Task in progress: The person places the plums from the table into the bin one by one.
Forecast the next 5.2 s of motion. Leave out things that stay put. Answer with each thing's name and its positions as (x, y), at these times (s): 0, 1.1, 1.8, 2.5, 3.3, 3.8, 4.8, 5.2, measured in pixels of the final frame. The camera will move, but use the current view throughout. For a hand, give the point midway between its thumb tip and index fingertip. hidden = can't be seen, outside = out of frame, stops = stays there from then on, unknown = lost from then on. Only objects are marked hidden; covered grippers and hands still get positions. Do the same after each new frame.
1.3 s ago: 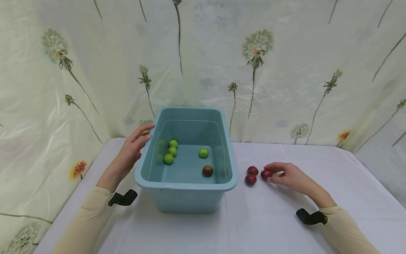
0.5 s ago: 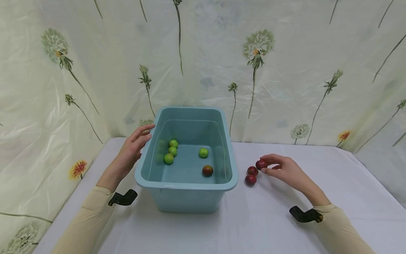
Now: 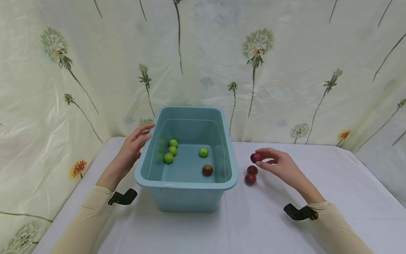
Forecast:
red plum: (256, 158) (248, 145) (243, 134) (233, 127) (222, 121) (209, 121) (192, 133) (190, 139)
right hand: (262, 156) (253, 143) (249, 133) (241, 127) (230, 120) (217, 121) (200, 134) (200, 136)

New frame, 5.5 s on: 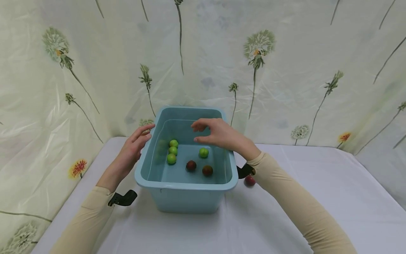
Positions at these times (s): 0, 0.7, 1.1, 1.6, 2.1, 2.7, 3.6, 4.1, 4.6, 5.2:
right hand: (201, 134) (208, 130) (217, 127) (234, 126) (244, 135) (253, 146) (258, 164) (259, 169) stops

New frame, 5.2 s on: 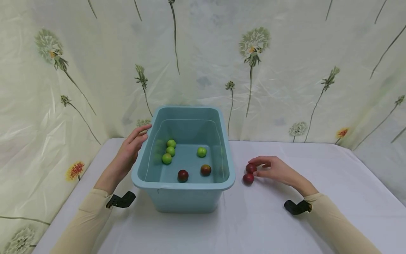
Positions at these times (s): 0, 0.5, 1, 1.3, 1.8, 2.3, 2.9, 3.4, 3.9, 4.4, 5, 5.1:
red plum: (251, 169) (251, 164) (250, 156) (247, 153) (243, 144) (240, 135) (235, 124) (226, 114) (214, 112) (201, 113) (186, 127) (185, 129)
right hand: (257, 167) (257, 162) (256, 155) (254, 152) (250, 143) (248, 135) (245, 125) (238, 116) (227, 114) (215, 113) (201, 124) (200, 126)

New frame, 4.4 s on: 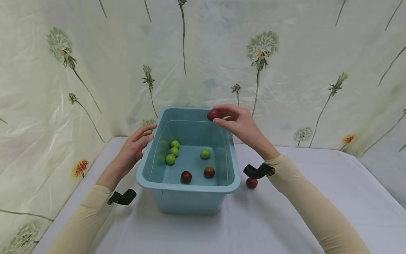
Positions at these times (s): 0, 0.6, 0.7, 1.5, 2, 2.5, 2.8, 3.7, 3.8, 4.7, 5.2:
red plum: (213, 115) (196, 130) (196, 132) (182, 170) stops
right hand: (222, 116) (207, 126) (205, 128) (205, 130) (210, 128) (222, 127) (232, 129) (250, 145) (253, 147) (258, 171) (258, 178)

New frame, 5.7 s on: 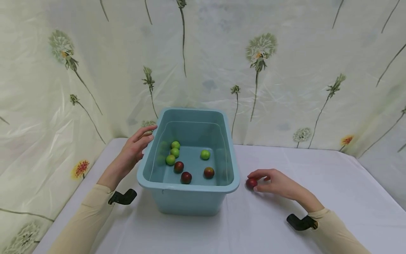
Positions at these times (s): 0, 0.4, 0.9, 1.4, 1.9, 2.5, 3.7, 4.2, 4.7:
red plum: (252, 183) (253, 181) (252, 176) (251, 167) (250, 159) (249, 150) (243, 129) (232, 120) (217, 118)
right hand: (257, 181) (258, 178) (257, 174) (257, 165) (256, 158) (255, 149) (250, 129) (240, 121) (225, 118)

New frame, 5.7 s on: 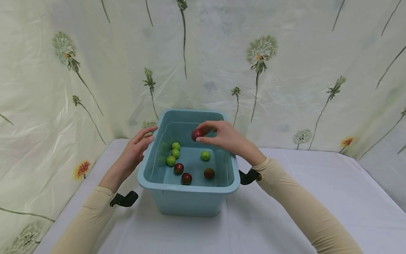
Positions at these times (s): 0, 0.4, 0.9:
red plum: (197, 135) (197, 139) (199, 175)

